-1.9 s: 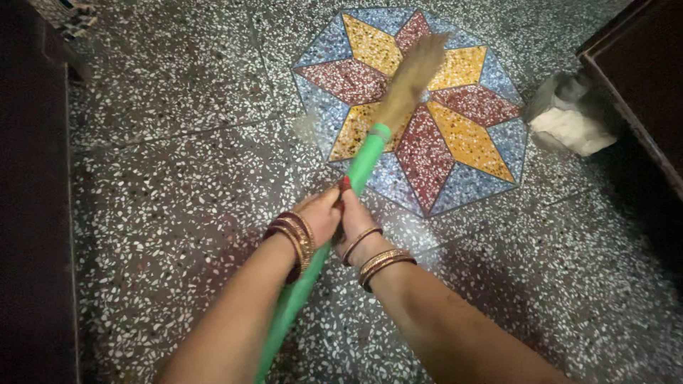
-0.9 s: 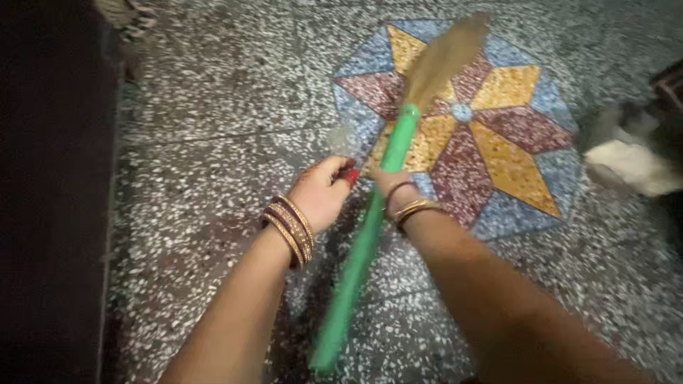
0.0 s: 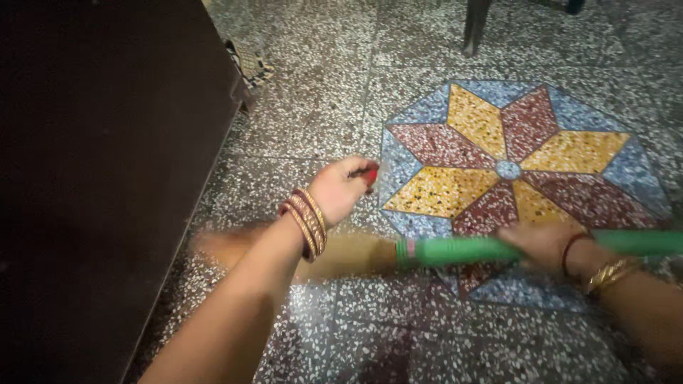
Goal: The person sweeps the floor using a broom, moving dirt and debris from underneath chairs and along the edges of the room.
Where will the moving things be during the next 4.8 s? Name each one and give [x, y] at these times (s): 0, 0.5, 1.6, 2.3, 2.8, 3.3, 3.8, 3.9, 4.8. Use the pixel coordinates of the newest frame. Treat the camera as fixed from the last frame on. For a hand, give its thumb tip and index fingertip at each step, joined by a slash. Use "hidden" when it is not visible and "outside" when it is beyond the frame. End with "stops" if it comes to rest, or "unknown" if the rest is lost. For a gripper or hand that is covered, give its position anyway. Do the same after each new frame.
grass broom with green handle: [438, 252] [469, 180] [360, 237] [307, 272] [234, 207] [338, 181] [437, 161] [456, 161] [476, 176]
left hand: [374, 176]/[378, 171] [344, 189]/[347, 183] [301, 265]/[310, 227] [290, 259]/[282, 232] [279, 210]/[280, 210] [282, 206]/[287, 208] [318, 203]/[314, 207] [331, 201]/[325, 198] [356, 197]/[354, 183]
right hand: [523, 264]/[509, 243] [523, 229]/[527, 206] [407, 253]/[396, 224] [378, 269]/[362, 246] [322, 248]/[325, 223] [416, 236]/[425, 215] [554, 221]/[552, 192] [562, 230]/[568, 207] [586, 258]/[596, 239]

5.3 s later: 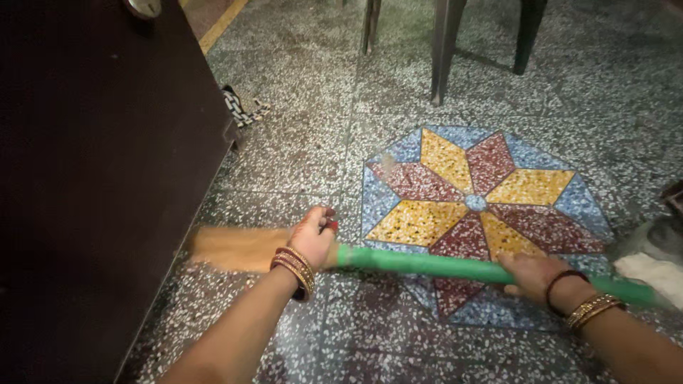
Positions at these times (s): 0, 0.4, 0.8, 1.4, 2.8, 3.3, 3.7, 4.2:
grass broom with green handle: [400, 261] [405, 195] [301, 184] [324, 270] [409, 251] [406, 210] [468, 223] [525, 213]
left hand: [333, 226]/[334, 214] [330, 253]/[328, 240] [335, 229]/[339, 236] [255, 309]/[246, 307] [342, 269]/[336, 274] [359, 250]/[335, 249] [422, 243]/[396, 239] [469, 232]/[444, 229]
right hand: [509, 290]/[506, 267] [452, 253]/[467, 254] [341, 256]/[344, 257] [318, 317]/[318, 315] [388, 285]/[383, 286] [406, 256]/[401, 258] [441, 199]/[435, 197] [478, 174]/[472, 170]

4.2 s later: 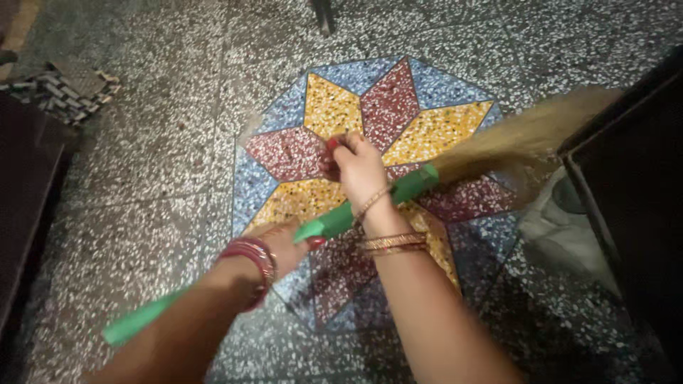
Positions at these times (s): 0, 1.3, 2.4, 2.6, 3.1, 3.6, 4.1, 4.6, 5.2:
grass broom with green handle: [395, 192] [332, 126] [351, 266] [368, 218] [237, 228] [230, 198] [285, 163] [330, 254] [396, 179]
left hand: [319, 235]/[301, 228] [307, 171]/[295, 179] [274, 136]/[278, 133] [261, 136]/[266, 133] [233, 124]/[240, 123] [217, 134]/[224, 133] [238, 142]/[244, 139] [273, 136]/[278, 134] [258, 135]/[264, 130]
right hand: [336, 148]/[328, 143] [348, 191]/[343, 188] [418, 282]/[414, 261] [429, 259]/[437, 245] [275, 247]/[284, 223] [234, 225]/[263, 206] [303, 206]/[336, 193] [380, 313]/[385, 297] [395, 239]/[417, 260]

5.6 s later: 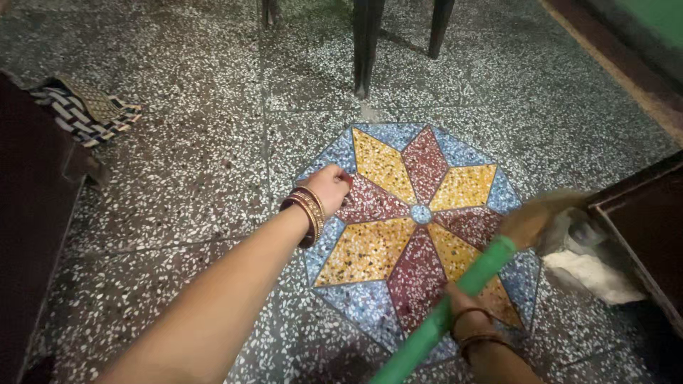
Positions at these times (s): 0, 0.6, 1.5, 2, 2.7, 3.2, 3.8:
grass broom with green handle: [480, 272] [385, 209] [397, 166] [415, 191] [484, 148] [468, 161] [510, 166]
left hand: [346, 183]/[345, 182] [340, 179]/[344, 177] [363, 116]/[364, 114] [355, 142]/[358, 140] [363, 116]/[364, 114] [395, 113]/[395, 112] [420, 113]/[420, 113]
right hand: [444, 278]/[441, 289] [357, 258]/[367, 259] [366, 187]/[364, 199] [381, 193]/[376, 203] [438, 136]/[436, 146] [423, 158]/[425, 169] [456, 149]/[454, 164]

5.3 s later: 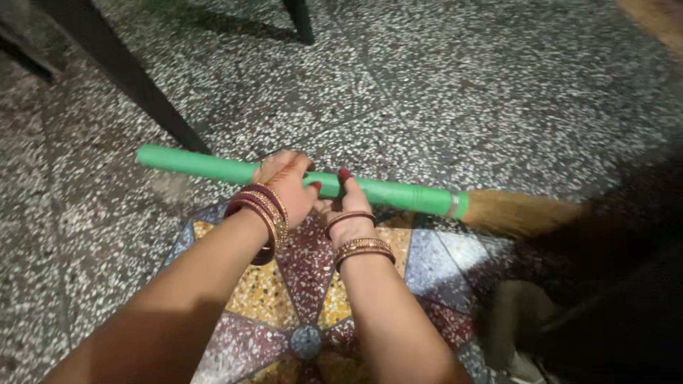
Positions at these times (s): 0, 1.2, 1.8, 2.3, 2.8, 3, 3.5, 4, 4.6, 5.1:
grass broom with green handle: [416, 198] [532, 248] [380, 167] [515, 219] [336, 137] [357, 111] [303, 188] [310, 90] [440, 142] [509, 127]
left hand: [316, 187]/[310, 165] [286, 152]/[291, 119] [337, 156]/[341, 138] [313, 134]/[314, 118] [253, 122]/[254, 110] [212, 118]/[215, 106] [217, 114]/[224, 101] [182, 42]/[198, 28] [171, 79]/[181, 60] [292, 36]/[296, 18]
right hand: [346, 172]/[338, 176] [482, 215]/[467, 209] [375, 217]/[371, 230] [457, 208]/[452, 210] [319, 194]/[321, 200] [328, 154]/[323, 157] [241, 149]/[227, 147] [272, 93]/[272, 104] [398, 70]/[399, 84] [444, 55]/[446, 74]

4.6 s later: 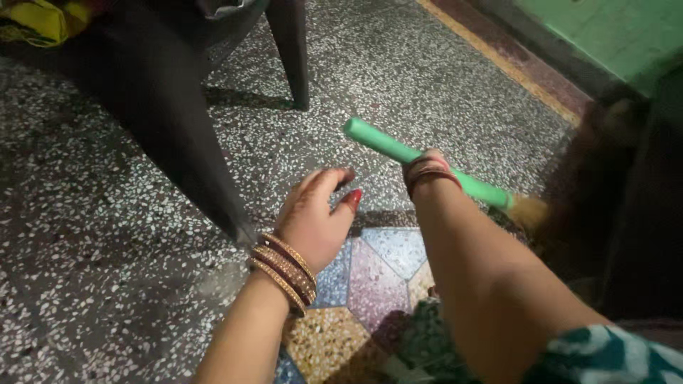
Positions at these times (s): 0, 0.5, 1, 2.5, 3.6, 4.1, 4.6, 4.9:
grass broom with green handle: [480, 190] [500, 167] [543, 179] [537, 126] [420, 80] [533, 106] [425, 70] [369, 93]
left hand: [355, 194]/[348, 174] [418, 139]/[412, 124] [474, 116]/[469, 109] [460, 113]/[459, 111] [447, 112]/[445, 112] [431, 118]/[429, 118] [412, 122]/[411, 120] [406, 123]/[404, 123]
right hand: [434, 140]/[429, 148] [443, 120]/[441, 131] [485, 148]/[487, 161] [490, 142]/[497, 147] [429, 149]/[428, 147] [493, 128]/[500, 129] [425, 133]/[433, 121] [409, 162]/[407, 144]

